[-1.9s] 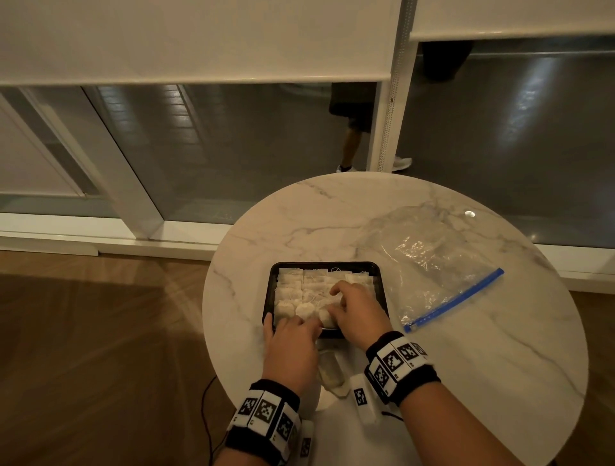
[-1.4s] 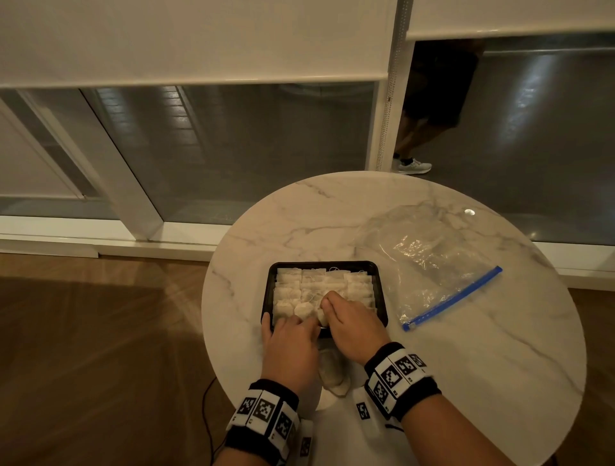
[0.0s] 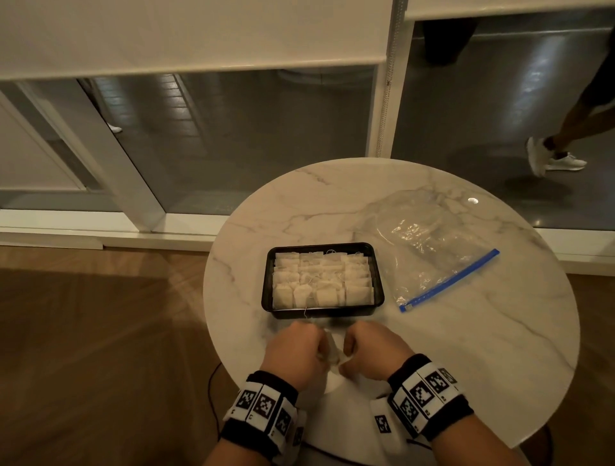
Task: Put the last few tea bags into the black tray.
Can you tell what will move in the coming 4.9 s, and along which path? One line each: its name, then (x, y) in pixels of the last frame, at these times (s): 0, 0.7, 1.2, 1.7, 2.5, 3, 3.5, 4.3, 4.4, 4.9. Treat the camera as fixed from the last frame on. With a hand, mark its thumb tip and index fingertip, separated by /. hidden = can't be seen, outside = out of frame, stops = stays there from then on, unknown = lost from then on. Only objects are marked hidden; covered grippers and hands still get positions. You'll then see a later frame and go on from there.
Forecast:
white tea bag: (331, 348) (336, 348) (325, 316) (308, 308) (316, 331) hidden hidden hidden hidden hidden
white tea bag: (340, 365) (340, 368) (328, 354) (344, 349) (349, 303) (348, 295) (355, 276) (343, 292) (340, 292) (333, 294)
left hand: (327, 358)/(328, 353) (335, 355)/(333, 346) (328, 317)/(324, 323) (301, 293)/(313, 291) (332, 291)/(334, 307) (329, 297)/(334, 306) (296, 295)/(302, 294) (304, 308)/(309, 300) stops
right hand: (339, 368)/(344, 350) (343, 362)/(345, 359) (336, 369)/(345, 355) (349, 351)/(348, 339) (363, 301)/(354, 284) (366, 290)/(365, 287) (367, 269)/(366, 271) (357, 282)/(340, 290) (353, 285)/(338, 291) (339, 288)/(335, 279)

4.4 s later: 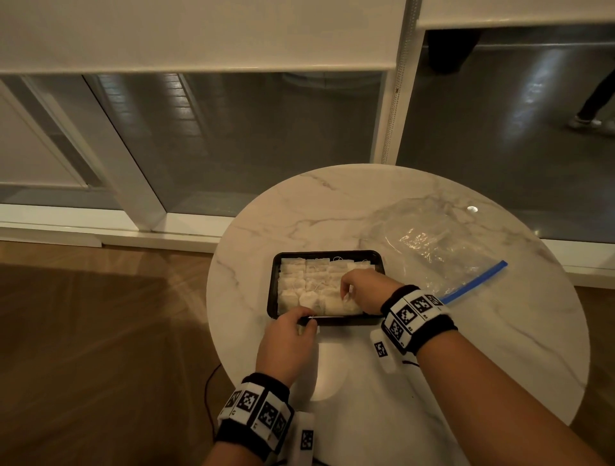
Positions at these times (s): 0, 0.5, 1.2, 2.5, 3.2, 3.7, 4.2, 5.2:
white tea bag: hidden hidden hidden (331, 291) (323, 292) (326, 295) (358, 292) (367, 284)
white tea bag: (348, 300) (340, 302) (330, 301) hidden hidden hidden hidden hidden
left hand: (312, 317)/(316, 308) (313, 317)/(318, 308) (313, 316)/(317, 307) (320, 285)/(325, 272) (326, 289)/(325, 280) (331, 294)/(329, 287) (317, 285)/(312, 274) (349, 300)/(352, 298)
right hand: (361, 293)/(345, 299) (347, 296)/(343, 287) (328, 292)/(328, 290) (342, 307)/(341, 309) (339, 294)/(339, 298) (346, 291)/(345, 294) (368, 286)/(367, 290) (377, 279)/(374, 280)

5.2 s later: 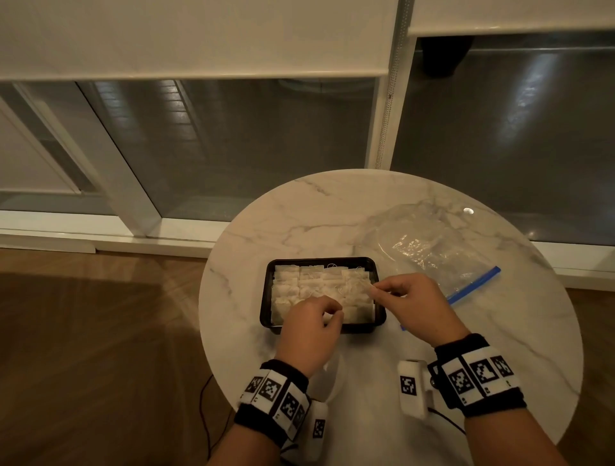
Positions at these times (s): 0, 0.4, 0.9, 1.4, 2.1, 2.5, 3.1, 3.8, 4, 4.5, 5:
white tea bag: (359, 293) (364, 287) (366, 301) (351, 303) (352, 298) stops
left hand: (342, 308)/(344, 306) (363, 322)/(358, 324) (362, 320)/(354, 327) (361, 318)/(351, 329) (363, 320)/(358, 322) (341, 323)/(333, 316) (319, 325)/(312, 324) (339, 325)/(324, 327) (338, 326)/(322, 325) (323, 328)/(314, 327) (326, 330)/(317, 323)
right hand: (369, 287)/(366, 288) (367, 291)/(369, 289) (367, 292)/(365, 293) (365, 292)/(350, 291) (365, 298)/(360, 290) (354, 313)/(346, 312) (345, 322)/(351, 324) (345, 323)/(342, 324) stops

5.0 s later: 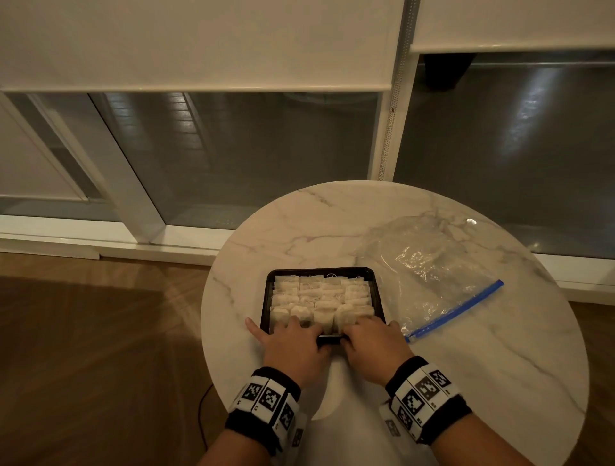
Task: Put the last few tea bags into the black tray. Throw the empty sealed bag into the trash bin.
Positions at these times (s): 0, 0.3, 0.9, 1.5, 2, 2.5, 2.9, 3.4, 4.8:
black plastic tray: (323, 305) (323, 305) (322, 305) (308, 282) (305, 278) (306, 279) (307, 278) (308, 280) (278, 281)
clear zip bag with blue seal: (428, 273) (428, 273) (428, 273) (428, 273) (428, 273) (428, 273) (428, 273) (428, 273) (548, 300)
left hand: (328, 342)/(318, 334) (323, 341)/(317, 337) (262, 321)/(255, 315) (250, 291)/(253, 295) (249, 289)/(250, 292) (244, 282)/(242, 286) (250, 287)/(248, 285) (257, 284)/(254, 284) (482, 331)/(502, 329)
right hand: (343, 335)/(344, 338) (341, 336)/(342, 337) (378, 334)/(375, 319) (352, 306)/(350, 306) (348, 304)/(347, 305) (348, 301)/(348, 293) (353, 304)/(351, 298) (352, 310)/(351, 302) (518, 302)/(489, 302)

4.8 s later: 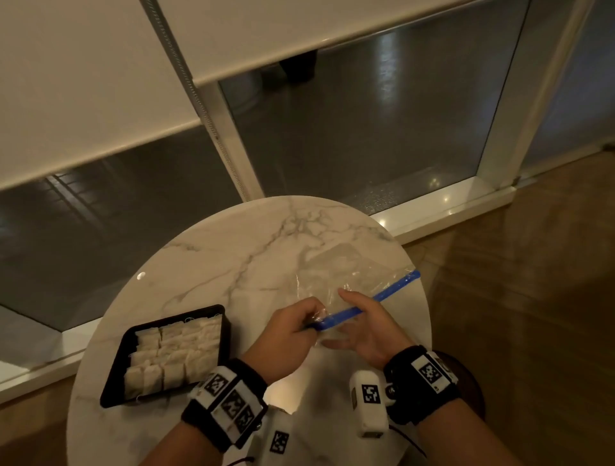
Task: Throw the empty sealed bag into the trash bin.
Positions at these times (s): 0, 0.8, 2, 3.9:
clear zip bag with blue seal: (350, 283) (358, 281) (523, 271) hidden
left hand: (314, 336)/(322, 329) (328, 310)/(346, 299) (497, 293)/(506, 282) (489, 271)/(489, 280)
right hand: (336, 292)/(329, 295) (346, 302)/(346, 281) (528, 282)/(496, 279) (473, 280)/(471, 277)

